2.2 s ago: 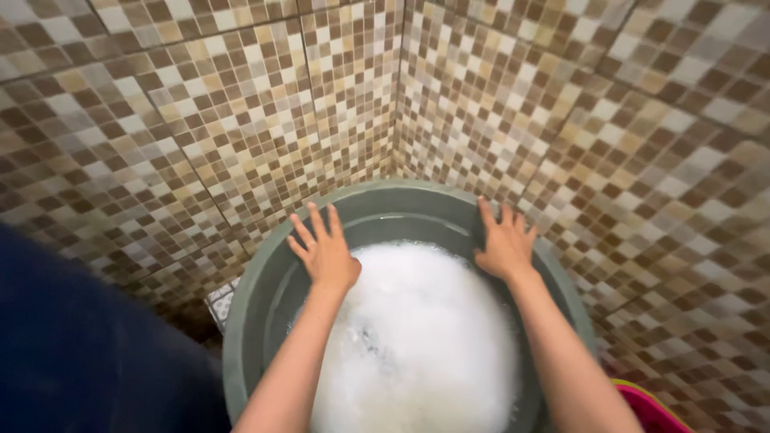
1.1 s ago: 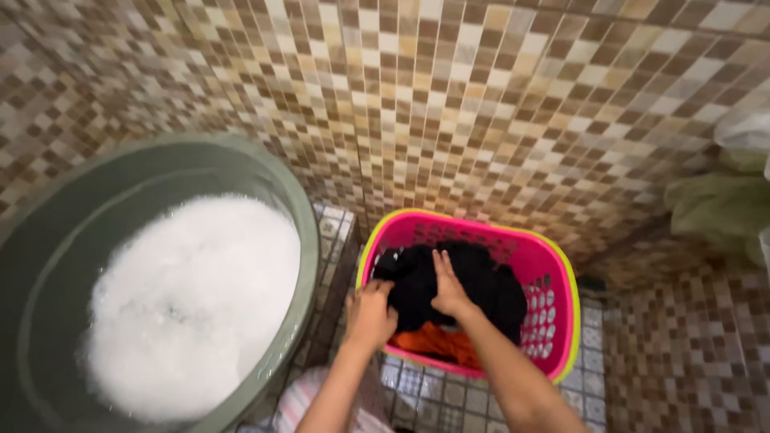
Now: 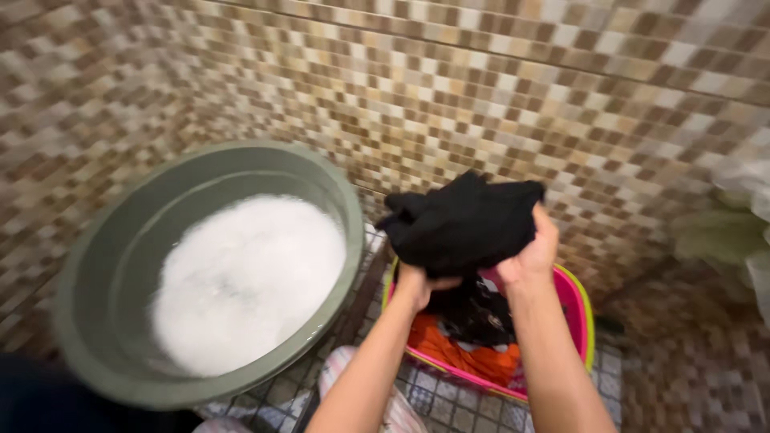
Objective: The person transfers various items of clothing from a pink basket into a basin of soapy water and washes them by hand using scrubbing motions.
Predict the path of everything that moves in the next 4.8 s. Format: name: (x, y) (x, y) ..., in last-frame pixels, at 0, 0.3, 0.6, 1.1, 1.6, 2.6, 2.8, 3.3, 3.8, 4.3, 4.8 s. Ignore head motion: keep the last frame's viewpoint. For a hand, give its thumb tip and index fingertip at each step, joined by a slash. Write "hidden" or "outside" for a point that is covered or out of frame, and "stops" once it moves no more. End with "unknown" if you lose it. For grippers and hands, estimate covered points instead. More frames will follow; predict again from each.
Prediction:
plain black garment: (463, 225) (322, 186) (215, 292) stops
small black garment with white and blue patches: (475, 307) (475, 307) (475, 307) (475, 307) (483, 318) (506, 343) (494, 339) (486, 298) (353, 202) (256, 277) (256, 277)
left hand: (428, 234)/(426, 231) (255, 188)/(224, 173) (227, 232)/(204, 216) (412, 252)/(410, 233) (434, 291)/(440, 279) (422, 311)/(420, 289) (418, 311)/(417, 290) (415, 301)/(414, 276) (335, 241)/(303, 196) (316, 248)/(317, 223) (415, 282)/(423, 266)
right hand: (528, 202)/(506, 192) (385, 200)/(394, 156) (288, 216)/(285, 190) (457, 256)/(455, 254) (469, 360)/(480, 321) (459, 351)/(456, 311) (467, 350)/(463, 316) (482, 304)/(483, 289) (378, 211)/(382, 181) (384, 239)/(374, 229) (441, 320)/(448, 287)

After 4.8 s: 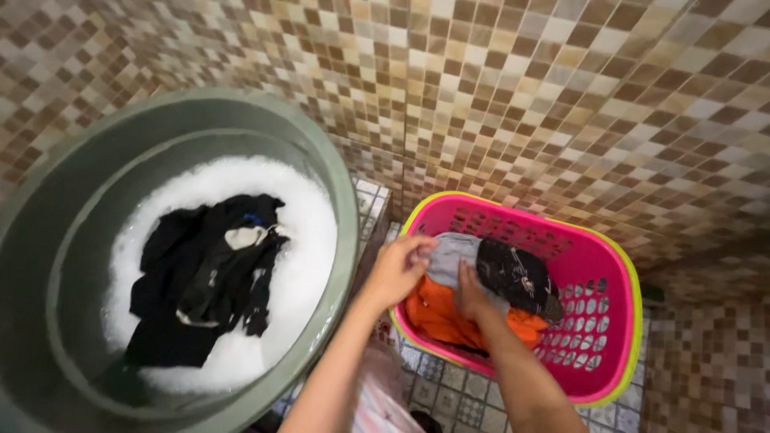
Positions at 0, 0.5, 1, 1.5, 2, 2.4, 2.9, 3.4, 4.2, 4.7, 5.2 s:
gray garment: (455, 261) (456, 271) (430, 219) (224, 232) (217, 259) stops
orange garment: (451, 315) (451, 315) (451, 315) (451, 315) (451, 315) (451, 315) (480, 304) (492, 286) (440, 210) (221, 197) (273, 261)
left hand: (425, 260)/(434, 241) (428, 286)/(427, 244) (424, 239)/(424, 222) (250, 241)/(252, 238) (417, 250)/(429, 232) (447, 271)/(454, 258) (437, 286)/(439, 265) (471, 286)/(458, 254) (364, 201)/(389, 179) (201, 294)/(147, 246) (168, 312)/(138, 277)
right hand: (453, 284)/(461, 249) (465, 262)/(480, 264) (503, 203)/(449, 213) (281, 226)/(261, 208) (490, 259)/(494, 265) (491, 312)/(502, 303) (505, 273)/(507, 265) (569, 234)/(573, 223) (420, 215)/(439, 171) (127, 172)/(115, 95) (333, 187)/(306, 158)

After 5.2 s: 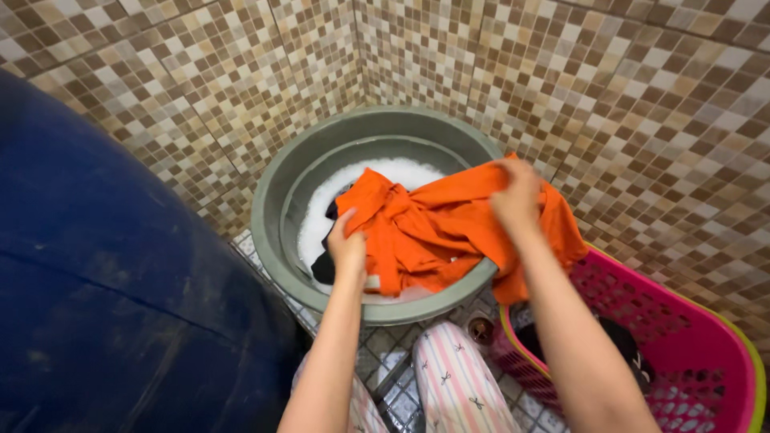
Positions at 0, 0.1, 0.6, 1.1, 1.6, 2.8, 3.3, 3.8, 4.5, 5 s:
orange garment: (445, 226) (439, 226) (436, 222) (373, 221) (356, 238) stops
black garment with white swirl pattern: (614, 349) (614, 349) (614, 349) (614, 349) (614, 349) (603, 327) outside outside (639, 275) (578, 257)
left hand: (360, 238)/(349, 209) (377, 231)/(370, 205) (474, 260)/(469, 217) (400, 224)/(357, 203) (551, 247)/(571, 230) (551, 323)/(547, 279) (567, 295)/(561, 295) (625, 330)/(619, 320) (618, 244)/(634, 235) (550, 215)/(594, 215)
right hand: (502, 192)/(492, 165) (535, 209)/(542, 179) (551, 227)/(552, 206) (422, 215)/(414, 175) (593, 277)/(584, 270) (605, 297)/(618, 286) outside outside (589, 347)/(624, 306) (565, 343)/(557, 339)

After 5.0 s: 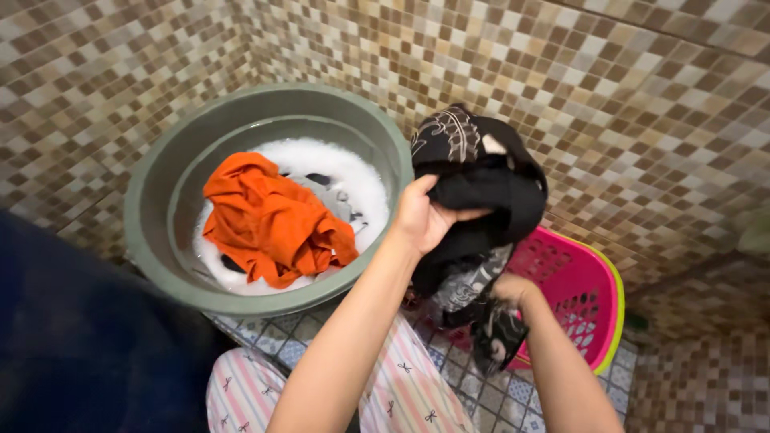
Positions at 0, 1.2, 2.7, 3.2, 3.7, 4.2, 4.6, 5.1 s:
black garment with white swirl pattern: (475, 210) (318, 105) (276, 206) stops
cream speckled garment: hidden (466, 288) (466, 288) (478, 289) (475, 270) (508, 228) (466, 188) (241, 153)
blue garment with black waistband: (465, 297) (465, 297) (465, 297) (474, 277) (464, 287) (474, 270) (445, 269) (211, 219)
left hand: (437, 172)/(475, 168) (276, 193)/(309, 169) (470, 277)/(477, 263) (469, 279)/(476, 266) (459, 276)/(465, 264) (446, 265)/(452, 225) (450, 253)/(445, 243) (178, 192)/(153, 183)
right hand: (479, 292)/(473, 289) (373, 79)/(366, 63) (493, 318)/(500, 315) (479, 311)/(486, 314) (469, 297)/(460, 297) (538, 252)/(520, 234) (535, 197)/(510, 157) (293, 151)/(301, 135)

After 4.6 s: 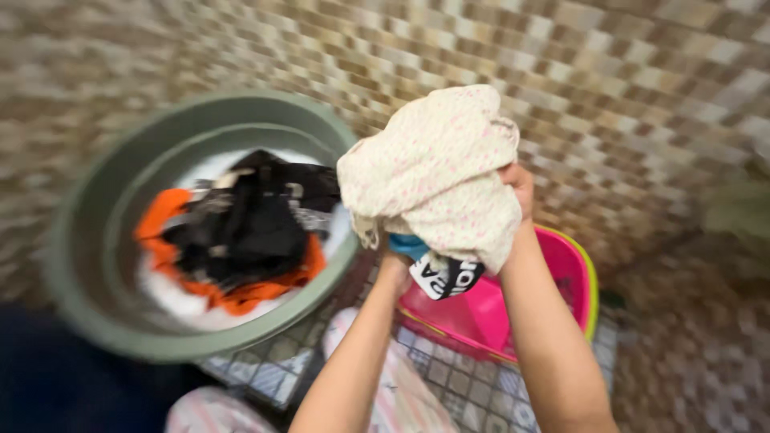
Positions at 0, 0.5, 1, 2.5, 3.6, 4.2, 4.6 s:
orange garment: (235, 286) (235, 286) (235, 286) (154, 210) outside stops
black garment with white swirl pattern: (250, 223) (250, 223) (250, 223) (276, 197) (212, 174) stops
cream speckled garment: (436, 174) (196, 158) (260, 216) (254, 233) (268, 236) (260, 236) (241, 231)
blue garment with black waistband: (421, 259) (180, 227) (227, 279) (272, 277) (253, 266) (191, 245) (193, 245)
left hand: (427, 240)/(422, 231) (131, 206)/(101, 199) (219, 264)/(217, 205) (247, 273)/(249, 270) (230, 243)/(232, 241) (141, 200)/(141, 191) (158, 206)/(154, 200)
right hand: (504, 177)/(477, 138) (252, 151)/(259, 133) (272, 226)/(231, 205) (253, 263)/(247, 243) (264, 237)/(262, 223) (271, 233)/(280, 222) (250, 215)/(254, 211)

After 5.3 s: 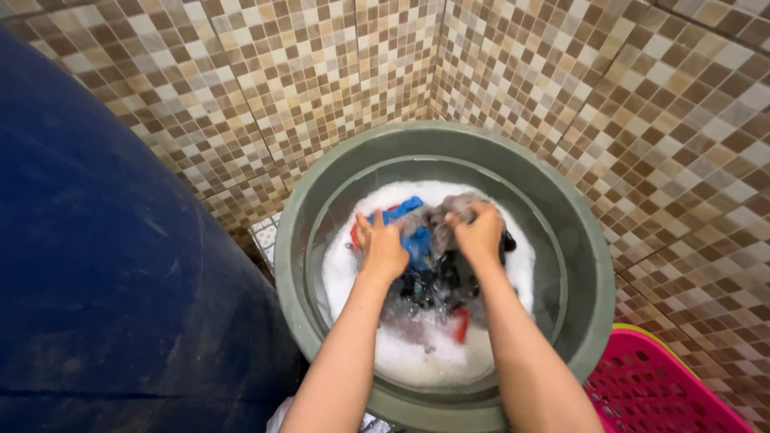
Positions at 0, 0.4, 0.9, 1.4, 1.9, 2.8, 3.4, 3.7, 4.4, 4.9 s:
black garment with white swirl pattern: (439, 277) (468, 228) (446, 264) (435, 283) stops
cream speckled garment: (451, 219) (427, 217) (435, 219) hidden hidden (444, 212) (413, 227) (425, 213) (425, 225) (424, 207)
blue garment with black waistband: (409, 235) (401, 214) (404, 239) (400, 255) (402, 252) (379, 268) stops
left hand: (394, 244)/(404, 221) (412, 287)/(410, 230) (415, 266)/(390, 252) (401, 266)/(392, 260) (393, 266)/(394, 260) (420, 227)/(420, 216) (417, 210)/(413, 188) (394, 194)/(388, 191) (418, 212)/(419, 209) (364, 195)/(356, 197)
right hand: (449, 216)/(471, 205) (431, 246)/(442, 223) (421, 217)/(442, 222) (446, 240)/(461, 241) (442, 228)/(458, 209) (507, 178)/(482, 190) (435, 218)/(428, 212) (465, 191)/(466, 183) (441, 237)/(459, 219) (493, 178)/(500, 182)

